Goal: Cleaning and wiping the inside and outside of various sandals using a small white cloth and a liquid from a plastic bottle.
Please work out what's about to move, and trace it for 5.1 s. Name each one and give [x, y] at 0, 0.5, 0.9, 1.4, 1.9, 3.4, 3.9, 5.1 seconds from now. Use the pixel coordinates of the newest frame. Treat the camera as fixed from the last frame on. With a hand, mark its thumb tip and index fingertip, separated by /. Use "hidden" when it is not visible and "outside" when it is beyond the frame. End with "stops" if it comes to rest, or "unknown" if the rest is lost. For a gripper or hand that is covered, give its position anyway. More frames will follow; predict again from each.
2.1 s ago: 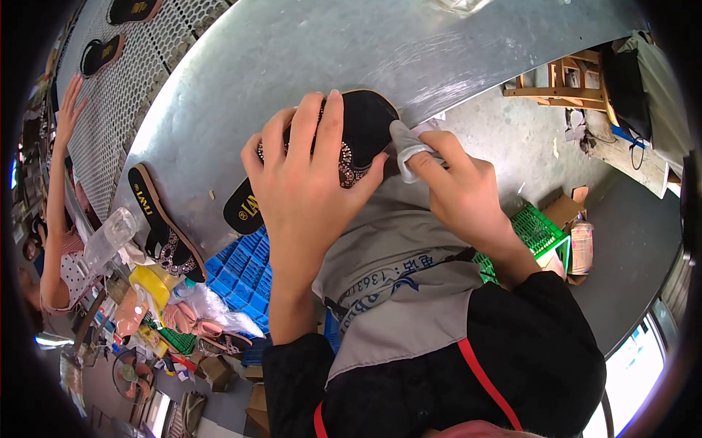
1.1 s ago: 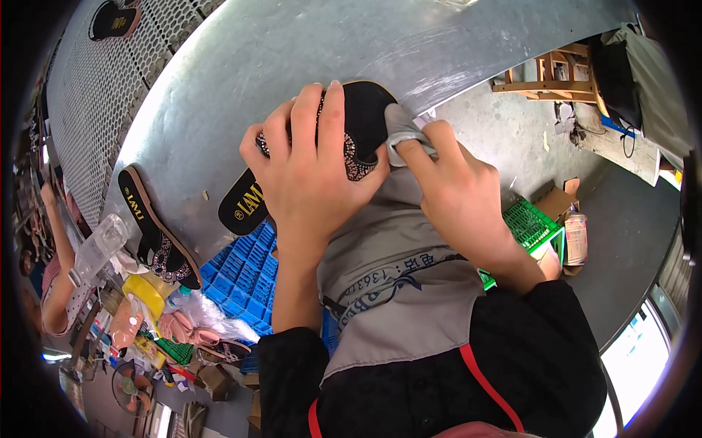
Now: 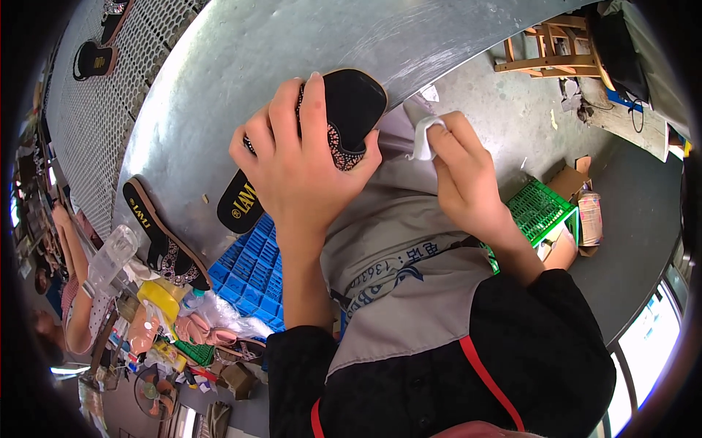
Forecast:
black rhinestone sandal: [302, 150] [301, 153] [298, 154] [301, 155] [298, 151] [276, 134] stops
small white cloth: [424, 136] [360, 88] [357, 95] [389, 110] [373, 84] [399, 119] [428, 104] hidden
left hand: [360, 132]/[318, 81] [361, 134]/[312, 83] [358, 137]/[313, 82] [363, 135]/[319, 82] [366, 129]/[320, 83] [393, 143]/[383, 152] [407, 100]/[393, 108] [432, 175]/[425, 174]
right hand: [436, 163]/[410, 138] [390, 128]/[385, 110] [388, 138]/[380, 119] [408, 142]/[391, 118] [414, 128]/[395, 107] [409, 142]/[394, 101] [463, 96]/[407, 76] [434, 178]/[425, 165]

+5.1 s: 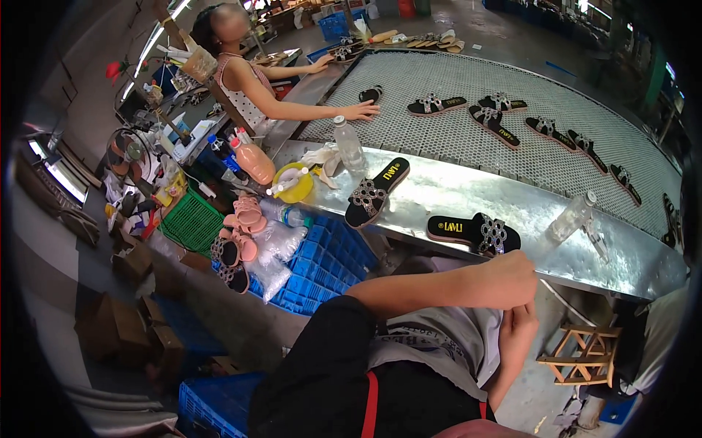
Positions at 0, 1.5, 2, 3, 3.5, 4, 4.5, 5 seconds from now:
black rhinestone sandal: [474, 233] [474, 233] [474, 233] [474, 233] [474, 233] [474, 233] [468, 246] [469, 245]
small white cloth: hidden [581, 266] [527, 347] [566, 330] [565, 309] [537, 298] [516, 263] [516, 246]
clear plastic bottle: [570, 218] [563, 271] [516, 332] [577, 284] [573, 219] [565, 208] stops
left hand: [515, 295]/[514, 291] [546, 300]/[555, 264] [522, 342]/[511, 327] [555, 311]/[570, 277] [569, 243]/[564, 208] [504, 236]/[507, 200] [500, 264]/[511, 229] [502, 261]/[511, 228]
right hand: [508, 306]/[511, 296] [586, 270]/[574, 285] [543, 327]/[536, 333] [589, 328]/[582, 324] [566, 315]/[561, 308] [532, 305]/[531, 307] [509, 278]/[514, 274] [511, 271]/[516, 265]

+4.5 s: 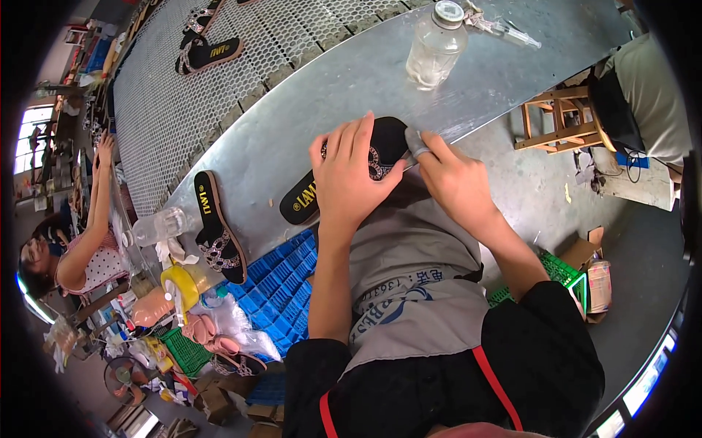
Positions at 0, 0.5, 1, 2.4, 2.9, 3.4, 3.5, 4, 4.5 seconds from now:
black rhinestone sandal: [344, 171] [345, 167] [345, 168] [348, 169] [349, 166] [345, 161] [348, 156] [367, 163] [257, 330]
small white cloth: [416, 142] [398, 122] [399, 126] [410, 138] [407, 136] [468, 106] [467, 75] [493, 65] [455, 58]
left hand: [397, 163]/[371, 117] [396, 157]/[370, 115] [399, 156]/[373, 112] [402, 159]/[374, 112] [397, 162]/[376, 111] [398, 157]/[375, 108] [403, 151]/[381, 104] [426, 159]/[408, 126] [289, 326]/[222, 333]
right hand: [423, 166]/[424, 160] [418, 156]/[418, 146] [421, 156]/[418, 143] [421, 165]/[418, 151] [423, 168]/[421, 155] [468, 127]/[472, 128] [471, 97]/[473, 100] [492, 76]/[489, 72] [462, 68]/[460, 75]

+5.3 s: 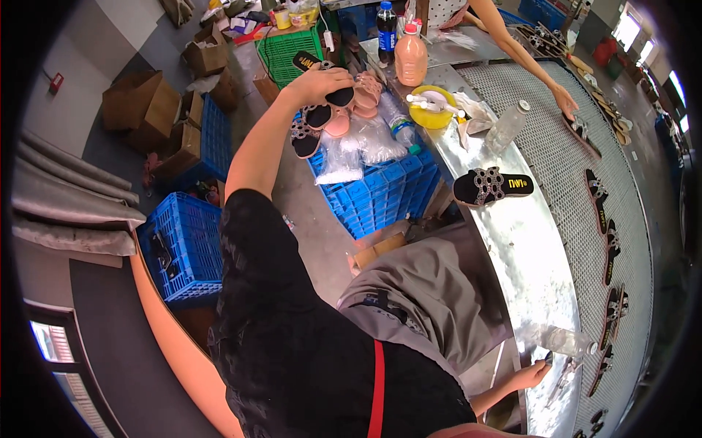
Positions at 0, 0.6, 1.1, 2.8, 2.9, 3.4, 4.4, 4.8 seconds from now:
black rhinestone sandal: [324, 79] [333, 97] stops
small white cloth: [547, 359] [549, 361] [546, 363] [516, 299] [516, 297] [523, 305] [533, 303] [531, 309]
black rhinestone sandal: [304, 138] [304, 138] [304, 138] [304, 138] [304, 138] [304, 138] [268, 137] [228, 154]
black rhinestone sandal: [493, 186] [493, 186] [493, 186] [506, 206] stops
left hand: [326, 101]/[354, 82] [329, 109]/[355, 98] [319, 105]/[334, 89] [509, 219]/[500, 188] [508, 220]/[501, 189] [482, 207]/[487, 186] [243, 147]/[243, 147] [189, 160]/[202, 150]
right hand: [544, 362]/[539, 361] [547, 363]/[539, 369] [544, 365]/[536, 366] [520, 299]/[515, 294] [522, 298]/[516, 294] [525, 306]/[516, 302] [536, 303]/[531, 301] [537, 308]/[531, 305]

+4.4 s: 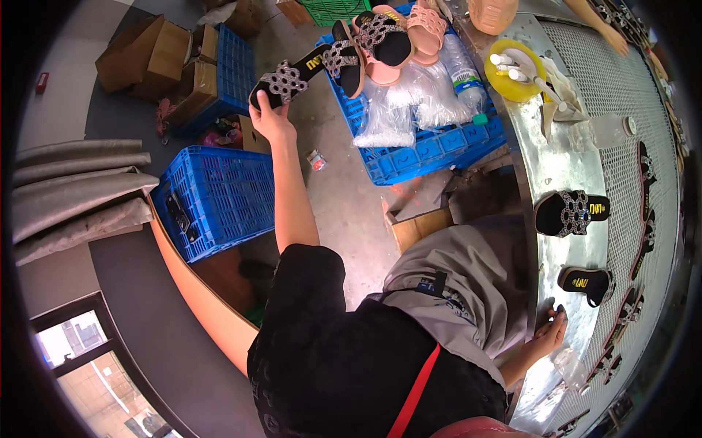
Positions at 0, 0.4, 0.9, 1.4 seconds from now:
small white cloth: [559, 312] [555, 317] [547, 342] [525, 373]
black rhinestone sandal: [290, 79] [238, 108] [522, 328] [530, 362]
left hand: [259, 92]/[259, 91] [191, 121]/[206, 104] [544, 334]/[567, 298] [533, 367]/[545, 344]
right hand: [563, 314]/[559, 308] [561, 319]/[557, 313] [542, 345]/[546, 329] [520, 370]/[528, 362]

